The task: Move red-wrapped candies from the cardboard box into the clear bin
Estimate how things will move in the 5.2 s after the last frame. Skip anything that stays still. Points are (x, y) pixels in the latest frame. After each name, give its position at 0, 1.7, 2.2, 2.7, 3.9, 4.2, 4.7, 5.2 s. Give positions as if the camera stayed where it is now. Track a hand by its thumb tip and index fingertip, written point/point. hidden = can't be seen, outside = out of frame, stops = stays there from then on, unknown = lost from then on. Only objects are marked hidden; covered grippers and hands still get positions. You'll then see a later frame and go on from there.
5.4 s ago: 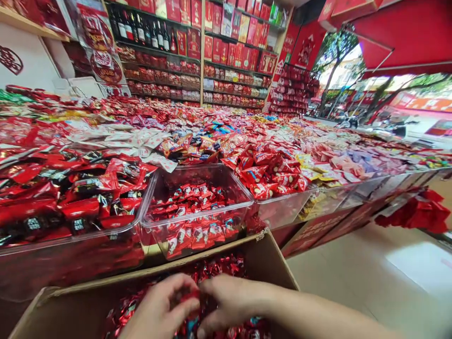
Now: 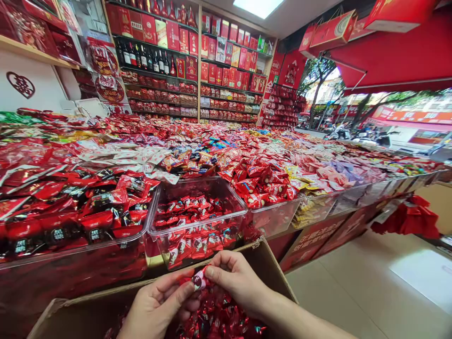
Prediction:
red-wrapped candy: hidden hidden hidden hidden (189, 299) (195, 232) hidden hidden
right hand: (205, 270)/(211, 274) (204, 193)/(203, 195) (203, 202)/(203, 202) outside/(200, 311) (194, 337)/(190, 309) (203, 244)/(202, 243) (205, 203)/(206, 197) (205, 201)/(209, 198)

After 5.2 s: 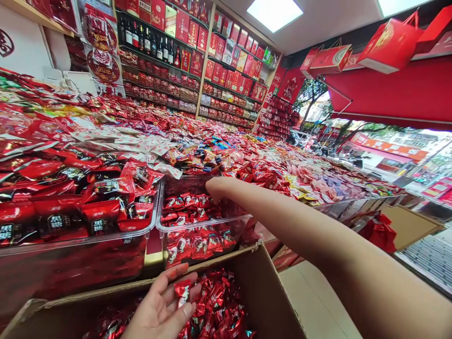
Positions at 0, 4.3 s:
left hand: (199, 294)/(184, 268) (207, 291)/(205, 278)
right hand: (209, 199)/(213, 196) (214, 296)/(208, 291)

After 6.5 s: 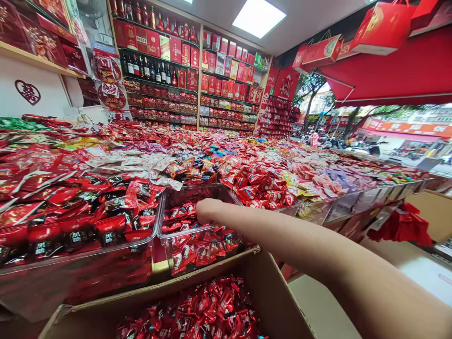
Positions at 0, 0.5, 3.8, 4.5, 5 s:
right hand: (183, 211)/(186, 210) (212, 333)/(207, 309) (179, 240)/(180, 231) (185, 253)/(191, 245) (199, 331)/(196, 302)

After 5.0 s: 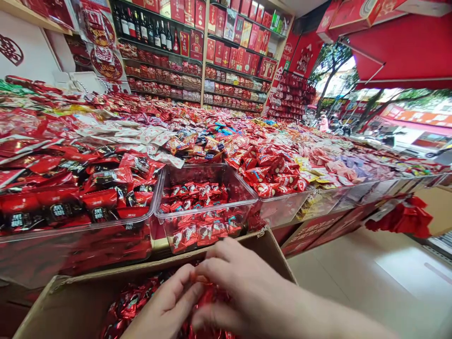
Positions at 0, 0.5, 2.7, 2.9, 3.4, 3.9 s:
red-wrapped candy: hidden hidden hidden (199, 287) (218, 251) (210, 266)
left hand: (207, 279)/(207, 288) (223, 300)/(214, 269) unknown
right hand: (196, 319)/(193, 286) (220, 281)/(214, 274) (191, 206)/(191, 211) (205, 286)/(200, 288) (224, 243)/(227, 254) (218, 269)/(211, 252)

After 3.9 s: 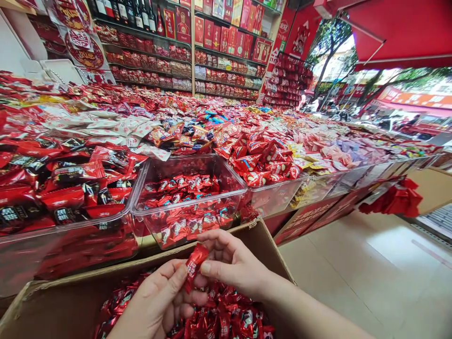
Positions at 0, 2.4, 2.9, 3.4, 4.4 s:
right hand: (201, 267)/(197, 248) (201, 196)/(202, 192) (169, 204)/(172, 205) (189, 289)/(191, 290) (196, 265)/(196, 256)

